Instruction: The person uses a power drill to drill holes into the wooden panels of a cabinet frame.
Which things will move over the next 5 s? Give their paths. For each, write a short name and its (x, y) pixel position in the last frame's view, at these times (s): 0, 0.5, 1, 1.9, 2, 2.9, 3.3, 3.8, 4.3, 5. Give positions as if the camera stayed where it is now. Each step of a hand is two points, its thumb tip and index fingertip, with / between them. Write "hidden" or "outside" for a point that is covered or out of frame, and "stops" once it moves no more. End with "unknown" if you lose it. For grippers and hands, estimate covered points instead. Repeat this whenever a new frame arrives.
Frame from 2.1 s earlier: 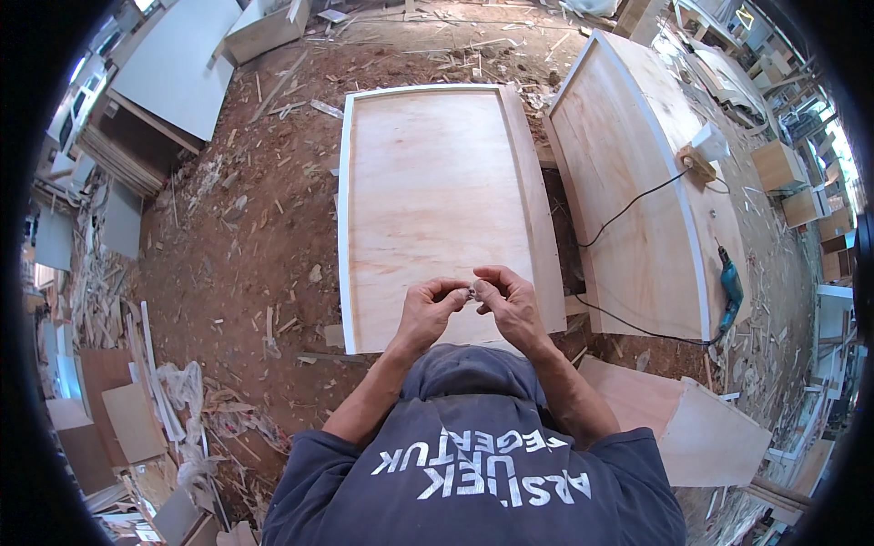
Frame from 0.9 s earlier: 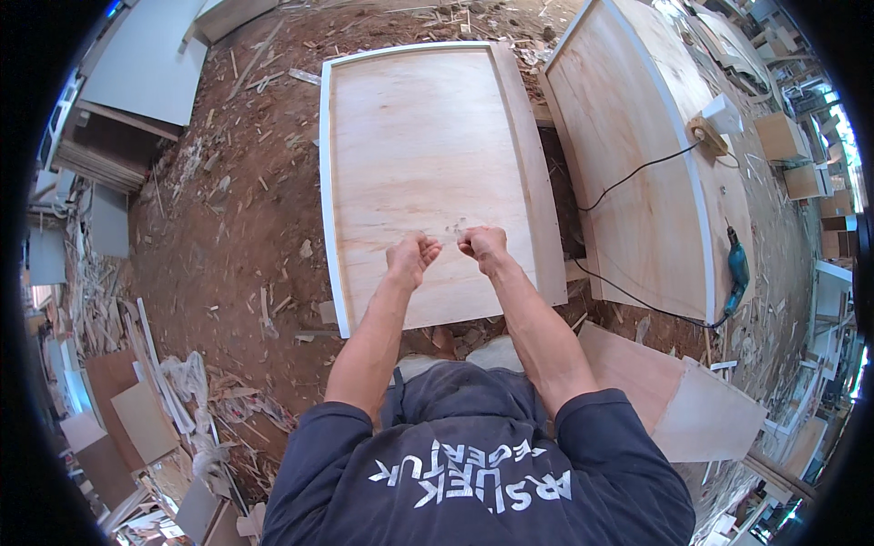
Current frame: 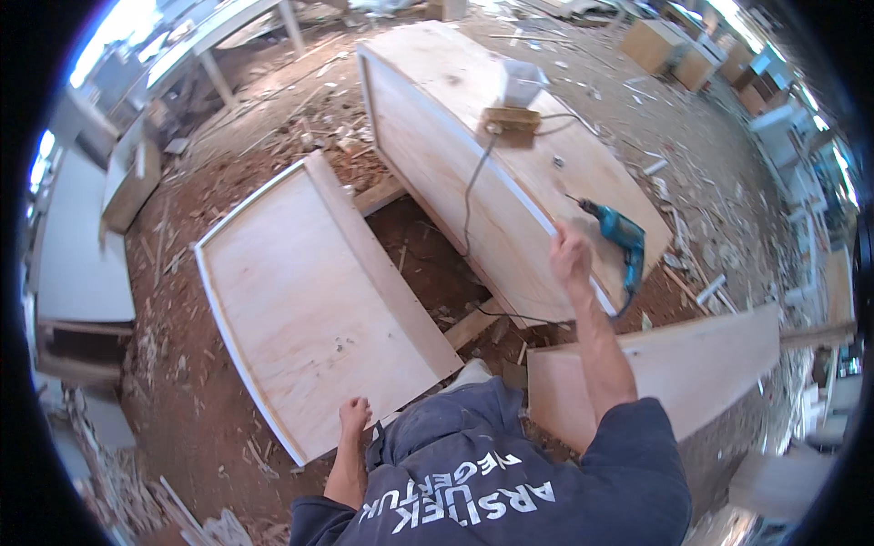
teal corded power drill: (621, 231) (621, 231) (621, 231) (621, 231) (621, 231) (621, 231) (621, 231) (621, 231) (617, 226) (338, 421)
small clear plastic screw packet: (559, 161) (544, 159) (370, 389) (338, 443) (343, 421) (339, 380) (356, 361) (398, 366) (347, 277) (347, 277)
left hand: (365, 401)/(369, 402) (379, 408)/(377, 408) (369, 387)/(377, 384) (337, 427)/(341, 430) (340, 416)/(343, 416) (335, 381)/(334, 380) (351, 364)/(347, 359) (402, 368)/(396, 368) (407, 377)/(405, 374) (341, 457)/(339, 451)
right hand: (557, 235)/(558, 232) (542, 165)/(543, 159) (374, 381)/(369, 374) (335, 433)/(338, 431) (342, 407)/(346, 407) (339, 367)/(341, 371) (361, 357)/(365, 351) (656, 249)/(660, 252) (645, 243)/(632, 256) (339, 443)/(332, 427)

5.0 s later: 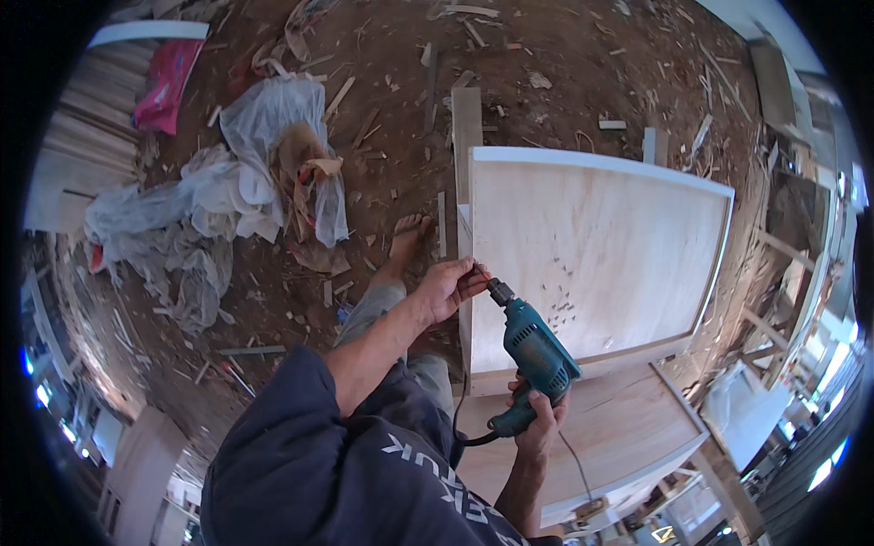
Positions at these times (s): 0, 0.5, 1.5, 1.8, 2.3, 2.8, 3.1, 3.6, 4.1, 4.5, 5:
teal corded power drill: (537, 348) (522, 241) (501, 215) (502, 209) (497, 207) (558, 370) (548, 395) (551, 344) (533, 299) (515, 279) (507, 269)
left hand: (467, 259)/(480, 267) (481, 188)/(490, 188) (459, 175)/(473, 183) (461, 168)/(481, 178) (460, 164)/(480, 176) (534, 246)/(538, 232) (547, 262)/(551, 255) (505, 262)/(512, 265) (479, 234)/(487, 239) (481, 233)/(487, 233) (451, 199)/(475, 212)
right hand: (535, 394)/(546, 368) (515, 274)/(551, 235) (503, 243)/(521, 195) (505, 236)/(520, 186) (510, 235)/(516, 184) (544, 396)/(571, 380) (533, 418)/(559, 405) (537, 373)/(556, 358) (523, 330)/(555, 298) (510, 306)/(538, 272) (510, 295)/(529, 254)

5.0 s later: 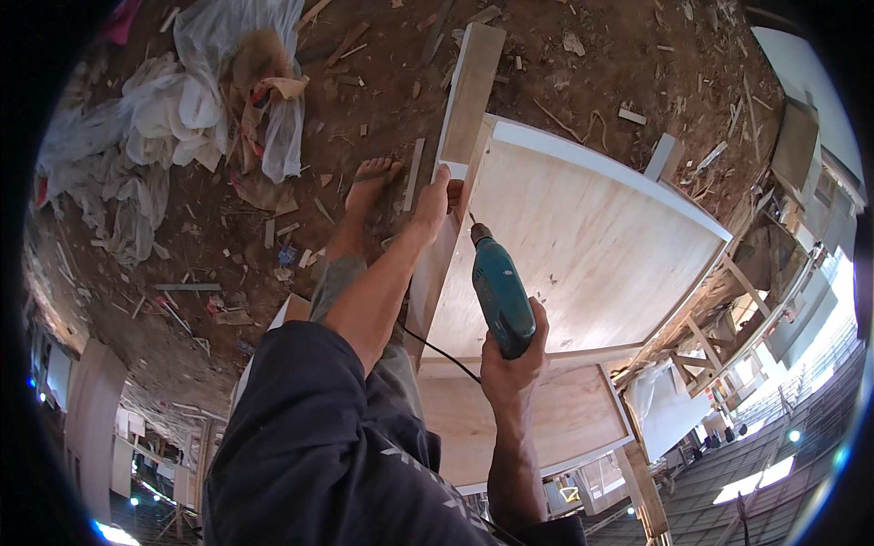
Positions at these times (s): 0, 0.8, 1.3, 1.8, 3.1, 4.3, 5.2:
teal corded power drill: (501, 293) (509, 376) (489, 403) (496, 407) (514, 379) (514, 321) (510, 319)
left hand: (443, 167)/(467, 187) (507, 244)/(505, 230) (508, 282)/(513, 274) (518, 274)/(523, 266) (476, 276)/(483, 278) (474, 230)/(487, 236) (485, 252)/(516, 276)
right hand: (500, 335)/(537, 297) (495, 406)/(528, 386) (474, 428)/(500, 415) (479, 429)/(500, 423) (497, 414)/(521, 397) (500, 361)/(541, 336) (504, 353)/(541, 325)

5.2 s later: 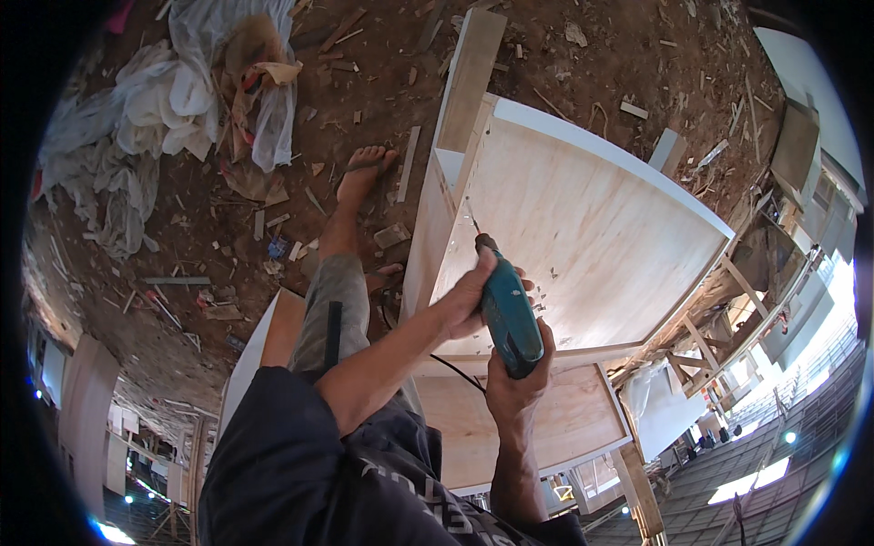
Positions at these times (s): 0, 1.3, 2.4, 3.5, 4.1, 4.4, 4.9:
teal corded power drill: (509, 314) (492, 425) (480, 368) (472, 333) (457, 320) (481, 402) (440, 431)
left hand: (482, 241)/(516, 267) (487, 289)/(490, 283) (448, 262)/(457, 267) (465, 277)/(485, 296) (441, 269)/(468, 289) (451, 300)/(444, 286) (463, 314)/(459, 313)
right hand: (503, 351)/(544, 320) (474, 444)/(493, 439) (464, 404)/(505, 383) (468, 370)/(503, 336) (463, 369)/(491, 335) (460, 425)/(490, 414) (422, 450)/(437, 441)

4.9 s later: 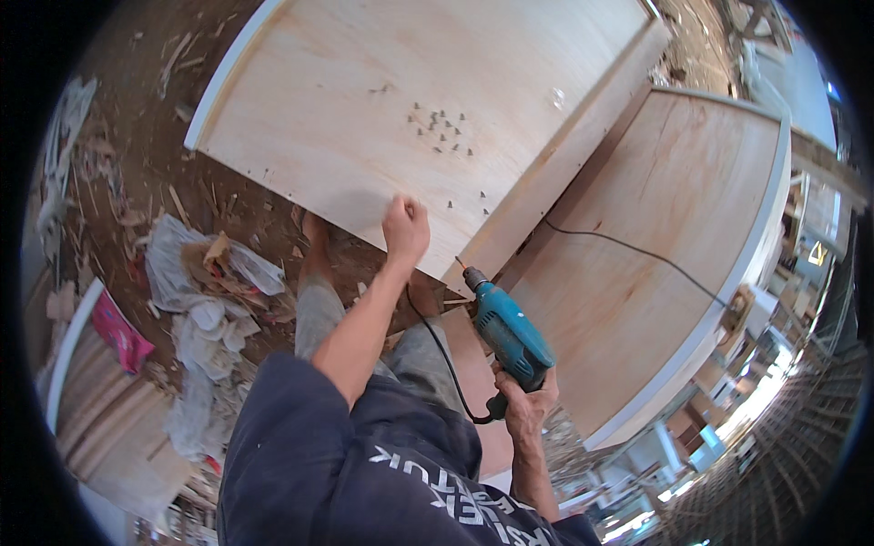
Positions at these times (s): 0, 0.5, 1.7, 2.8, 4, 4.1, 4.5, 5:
teal corded power drill: (511, 333) (495, 362) (463, 346) (464, 342) (395, 310) (390, 307) (379, 304) (369, 296)
small dark screw: (449, 205) (449, 205) (449, 205) hidden (371, 245) (369, 245) (354, 229) (354, 229)
left hand: (420, 206)/(416, 211) (432, 284)/(441, 288) (436, 288)/(446, 295) (446, 208)/(436, 207) (364, 247)/(374, 247) (362, 246)/(372, 246) (373, 259)/(391, 271) (363, 257)/(386, 266)
right hand: (501, 374)/(527, 347) (485, 397)/(506, 379) (461, 380)/(489, 351) (472, 382)/(491, 345) (404, 356)/(425, 312) (400, 354)/(420, 308) (391, 349)/(404, 298) (390, 345)/(393, 285)

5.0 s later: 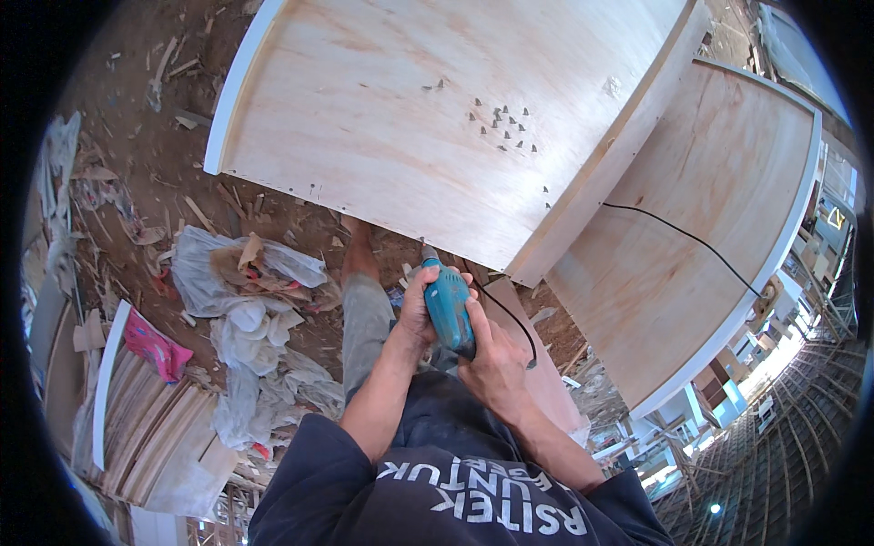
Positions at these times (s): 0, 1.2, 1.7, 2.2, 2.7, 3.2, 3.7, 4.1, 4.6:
teal corded power drill: (448, 307) (518, 339) (480, 347) (499, 340) (506, 330) (499, 330) (497, 324) (550, 342) (567, 341)
small dark screw: (545, 188) (448, 262) (459, 264) (470, 265) (469, 263) (478, 260) (478, 260) hidden hidden
small dark screw: (548, 206) (548, 206) (548, 206) (548, 206) (548, 206) (548, 206) (548, 206) (548, 206) (507, 229)
left hand: (435, 267)/(457, 272) (437, 250)/(445, 254) (392, 268)/(399, 276) (465, 265)/(474, 265) (461, 263)/(470, 264) (494, 287)/(501, 295) (480, 279)/(488, 288) (527, 217)/(529, 206) (509, 232)/(501, 235)
right hand: (473, 353)/(476, 300) (520, 384)/(546, 340) (491, 391)/(511, 341) (500, 379)/(526, 346) (507, 369)/(537, 333) (504, 363)/(528, 324) (512, 364)/(527, 322) (547, 377)/(574, 347) (560, 378)/(587, 346)

